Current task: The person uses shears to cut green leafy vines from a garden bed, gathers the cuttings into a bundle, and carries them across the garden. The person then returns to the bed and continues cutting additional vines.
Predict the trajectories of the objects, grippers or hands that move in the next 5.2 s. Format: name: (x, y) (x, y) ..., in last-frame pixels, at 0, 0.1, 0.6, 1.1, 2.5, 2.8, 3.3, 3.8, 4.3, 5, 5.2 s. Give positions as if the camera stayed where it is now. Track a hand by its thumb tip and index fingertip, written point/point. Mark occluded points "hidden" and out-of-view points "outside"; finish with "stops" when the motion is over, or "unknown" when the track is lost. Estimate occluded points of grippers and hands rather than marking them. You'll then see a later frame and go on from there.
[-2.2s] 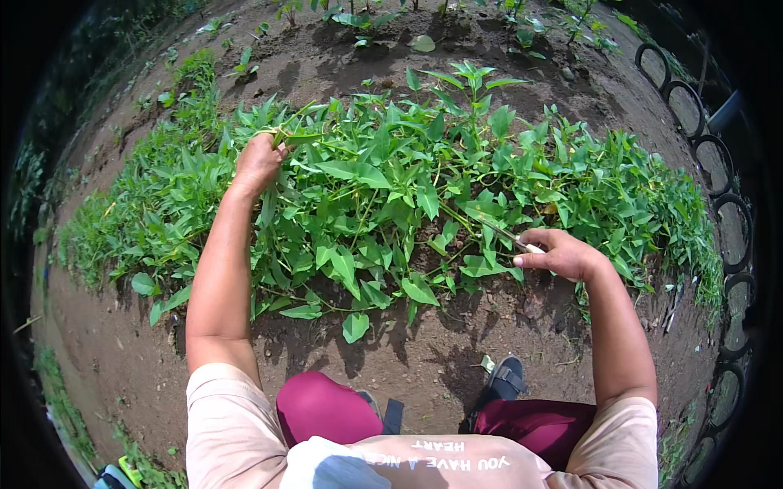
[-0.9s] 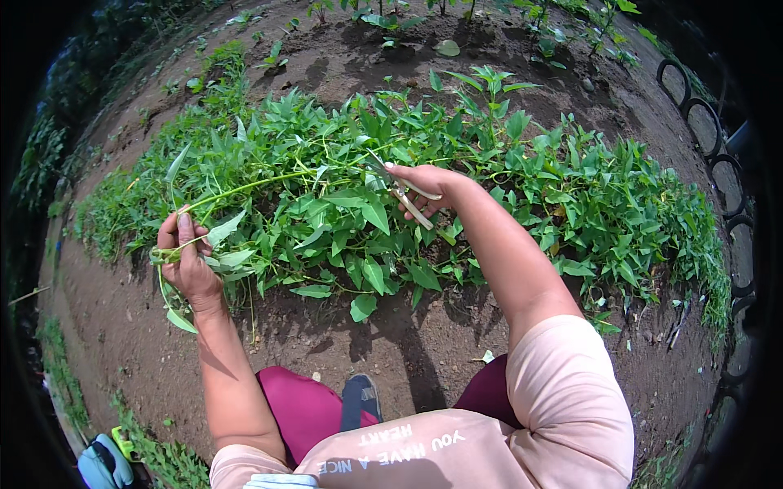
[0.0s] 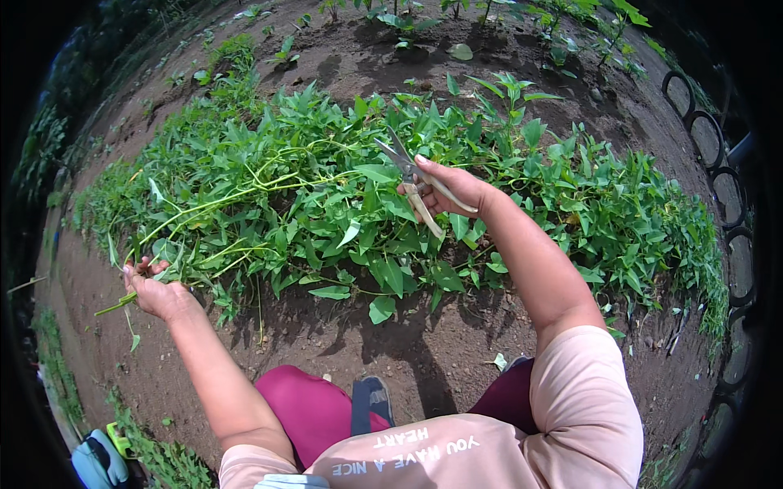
metal garden shears with cream handles: (412, 175) (399, 192) (357, 242) (334, 249) (386, 316) (397, 311) (393, 241) (325, 224) (318, 235) (487, 269) (525, 181)
bunch of long leafy vine cuttings: (165, 238) (156, 257) (153, 281) (139, 281) (210, 261) (301, 258) (279, 292) (245, 359) (238, 351) (188, 244) (271, 234)
left hand: (127, 266)/(132, 263) (122, 284)/(126, 281) (112, 326)/(115, 311) (94, 329)/(100, 306) (200, 251)/(200, 246) (287, 237)/(289, 236) (279, 302)/(274, 307) (242, 376)/(237, 380) (216, 370)/(222, 374) (177, 220)/(177, 214) (285, 265)/(286, 254)
right hand: (418, 157)/(400, 188) (406, 173)/(387, 210) (351, 227)/(356, 258) (325, 245)/(331, 259) (376, 335)/(391, 319) (389, 330)/(395, 314) (388, 250)/(407, 255) (310, 230)/(342, 231) (303, 247)/(336, 244) (483, 286)/(493, 283) (537, 210)/(506, 202)

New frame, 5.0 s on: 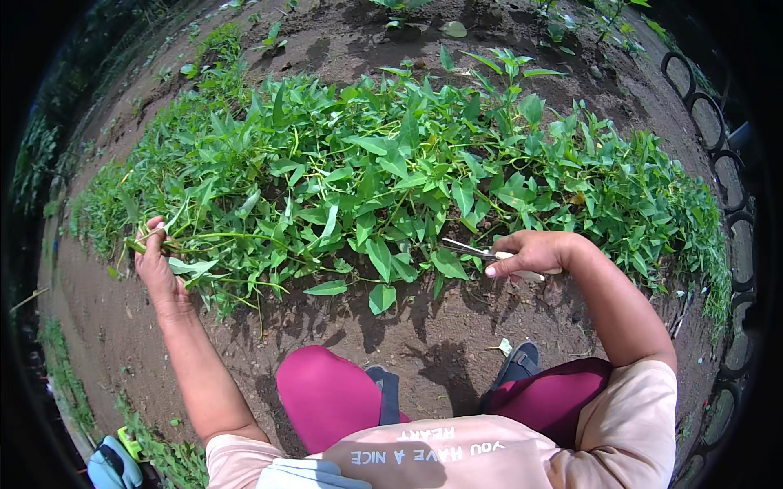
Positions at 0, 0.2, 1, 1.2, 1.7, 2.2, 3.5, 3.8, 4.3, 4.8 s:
metal garden shears with cream handles: (491, 256) (530, 163) (641, 238) (652, 252) (651, 282) (649, 302) (518, 299) (515, 294) (501, 292) (488, 277)
bunch of long leafy vine cuttings: (177, 244) (265, 227) (601, 282) (626, 302) (696, 321) (663, 323) stops
left hand: (164, 222)/(162, 216) (276, 261)/(276, 250) (643, 290)/(660, 263) (652, 295)/(670, 272) (605, 247)/(618, 235) (465, 126)/(463, 113) (455, 202)/(461, 190) (463, 192)/(460, 187) (407, 163)/(413, 130) (353, 215)/(348, 218)
right hand: (487, 274)/(497, 269) (544, 194)/(509, 184) (626, 278)/(617, 238) (640, 282)/(627, 256) (707, 317)/(718, 317) (645, 315)/(644, 312) (531, 315)/(521, 298) (527, 313)/(519, 299) (515, 310)/(505, 291) (500, 299)/(490, 278)

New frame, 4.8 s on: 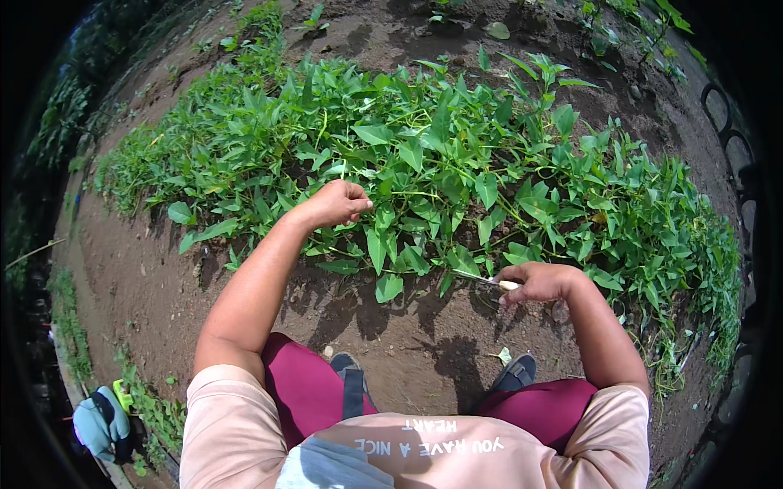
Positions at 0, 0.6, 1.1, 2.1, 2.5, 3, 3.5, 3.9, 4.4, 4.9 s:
metal garden shears with cream handles: (497, 282) (481, 284) (415, 235) (408, 186) (348, 218) (380, 289) (347, 260) (336, 246) (273, 199) (246, 206)
bunch of thin leafy vine stems: hidden hidden hidden (329, 227) (269, 260) (229, 256) (249, 257) (231, 243) (221, 245) (239, 253)
left hand: (371, 202)/(367, 204) (395, 161)/(395, 160) (293, 198)/(300, 188) (327, 207)/(332, 213) (269, 253)/(276, 256) (219, 250)/(226, 249) (244, 263)/(252, 258) (221, 265)/(222, 268) (211, 274)/(211, 272) (234, 292)/(236, 289)
right hand: (505, 307)/(499, 284) (487, 309)/(489, 282) (415, 264)/(423, 238) (408, 204)/(419, 196) (338, 227)/(361, 226) (369, 285)/(389, 299) (335, 257)/(356, 277) (326, 243)/(347, 259) (264, 201)/(296, 209) (238, 209)/(271, 206)

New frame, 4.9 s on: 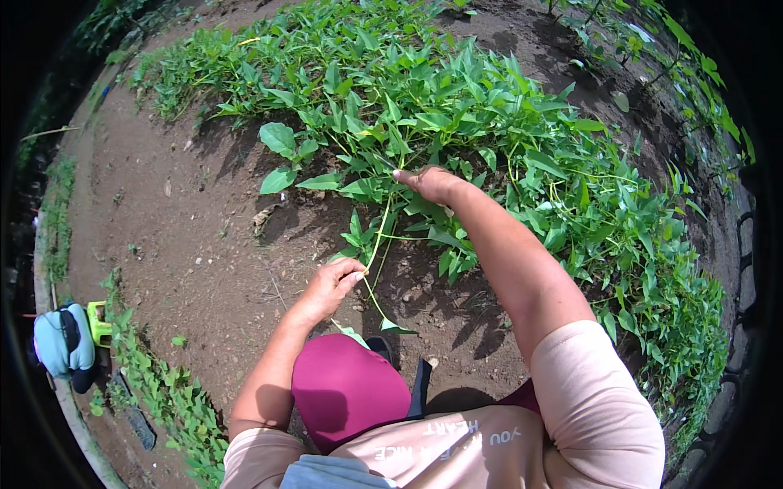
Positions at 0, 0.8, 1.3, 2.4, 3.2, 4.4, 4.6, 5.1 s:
metal garden shears with cream handles: (396, 172) (387, 185) (487, 197) (519, 237) (435, 206) (307, 128) (281, 120) (211, 120)
bunch of thin leafy vine stems: (382, 230) (366, 230) (269, 225) (325, 219) (220, 156) (175, 82) (179, 82) (226, 101)
left hand: (359, 277)/(359, 273) (352, 283)/(357, 281) (285, 222)/(300, 220) (329, 187)/(340, 195) (228, 147)/(241, 152) (175, 71)/(184, 72) (182, 74)/(187, 74) (227, 95)/(229, 99)
right hand: (395, 173)/(420, 183) (386, 190)/(405, 195) (486, 196)/(490, 209) (521, 222)/(524, 264) (436, 195)/(437, 240) (289, 123)/(324, 142) (262, 116)/(297, 134) (197, 119)/(219, 129)

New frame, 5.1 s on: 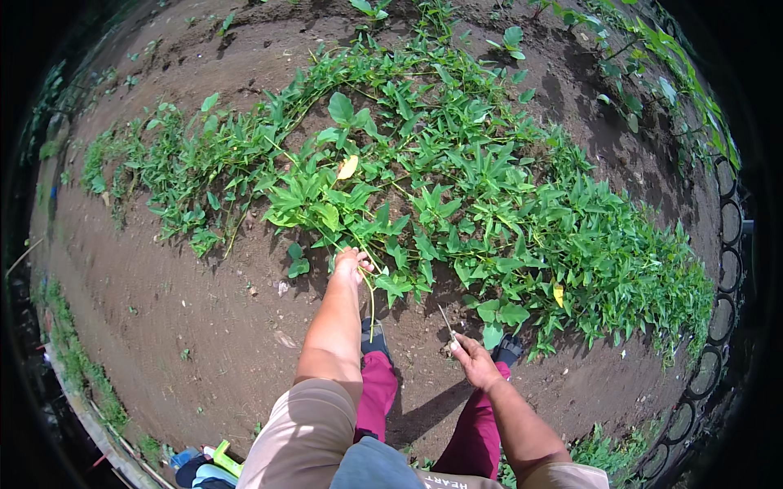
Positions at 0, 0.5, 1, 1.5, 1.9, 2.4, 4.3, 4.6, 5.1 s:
metal garden shears with cream handles: (453, 336) (409, 292) (370, 246) (368, 253) (367, 259) (365, 268) (274, 201) (274, 199) (276, 179)
bunch of thin leafy vine stems: (355, 254) (346, 254) (310, 258) (315, 263) (325, 269) (339, 296) (253, 203) (252, 200) (214, 198)
left hand: (352, 247)/(353, 248) (350, 243)/(350, 244) (323, 266)/(325, 269) (329, 270)/(331, 270) (338, 276)/(339, 277) (356, 309)/(360, 308) (254, 211)/(255, 210) (257, 207)/(261, 207) (218, 201)/(224, 205)
right hand: (453, 349)/(457, 336) (408, 303)/(415, 292) (365, 249)/(380, 246) (345, 230)/(359, 229) (349, 235)/(365, 232) (367, 283)/(356, 284) (266, 208)/(293, 210) (266, 203)/(292, 204) (271, 179)/(287, 187)

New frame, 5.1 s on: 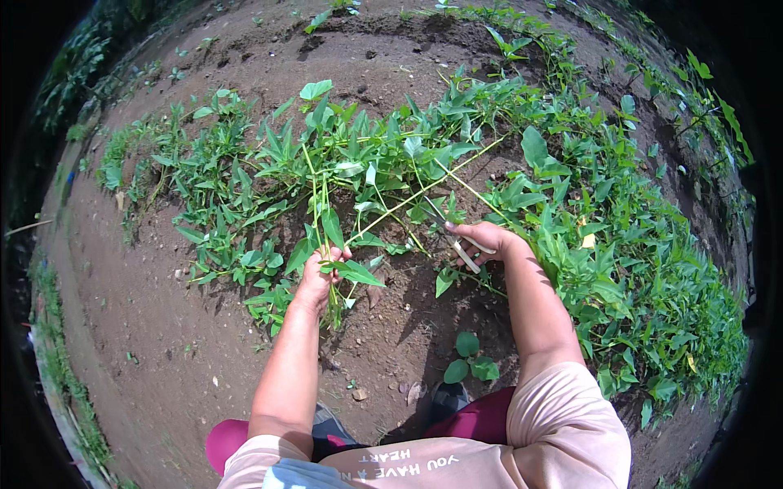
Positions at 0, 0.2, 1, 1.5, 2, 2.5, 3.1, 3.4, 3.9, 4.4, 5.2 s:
metal garden shears with cream handles: (445, 227) (440, 222) (405, 255) (386, 241) (338, 283) (386, 305) (416, 309) (336, 285) (205, 330) (122, 380) (251, 331)
bunch of thin leafy vine stems: (328, 238) (331, 244) (330, 280) (264, 303) (297, 303) (268, 274) (314, 259) (290, 327) (224, 369) (153, 349) (182, 274)
left hand: (337, 245)/(345, 254) (341, 253)/(350, 262) (331, 285)/(327, 285) (268, 296)/(274, 295) (312, 312)/(320, 313) (277, 273)/(281, 268) (323, 274)/(327, 270) (301, 348)/(312, 344) (230, 391)/(246, 385) (147, 346)/(163, 339) (182, 291)/(184, 292)
right hand: (446, 226)/(452, 244) (439, 222)/(443, 237) (406, 255)/(411, 272) (381, 242)/(390, 255) (333, 288)/(348, 290) (365, 317)/(370, 309) (399, 314)/(413, 324) (338, 293)/(324, 306) (195, 341)/(204, 356) (114, 391)/(133, 399) (229, 335)/(269, 337)

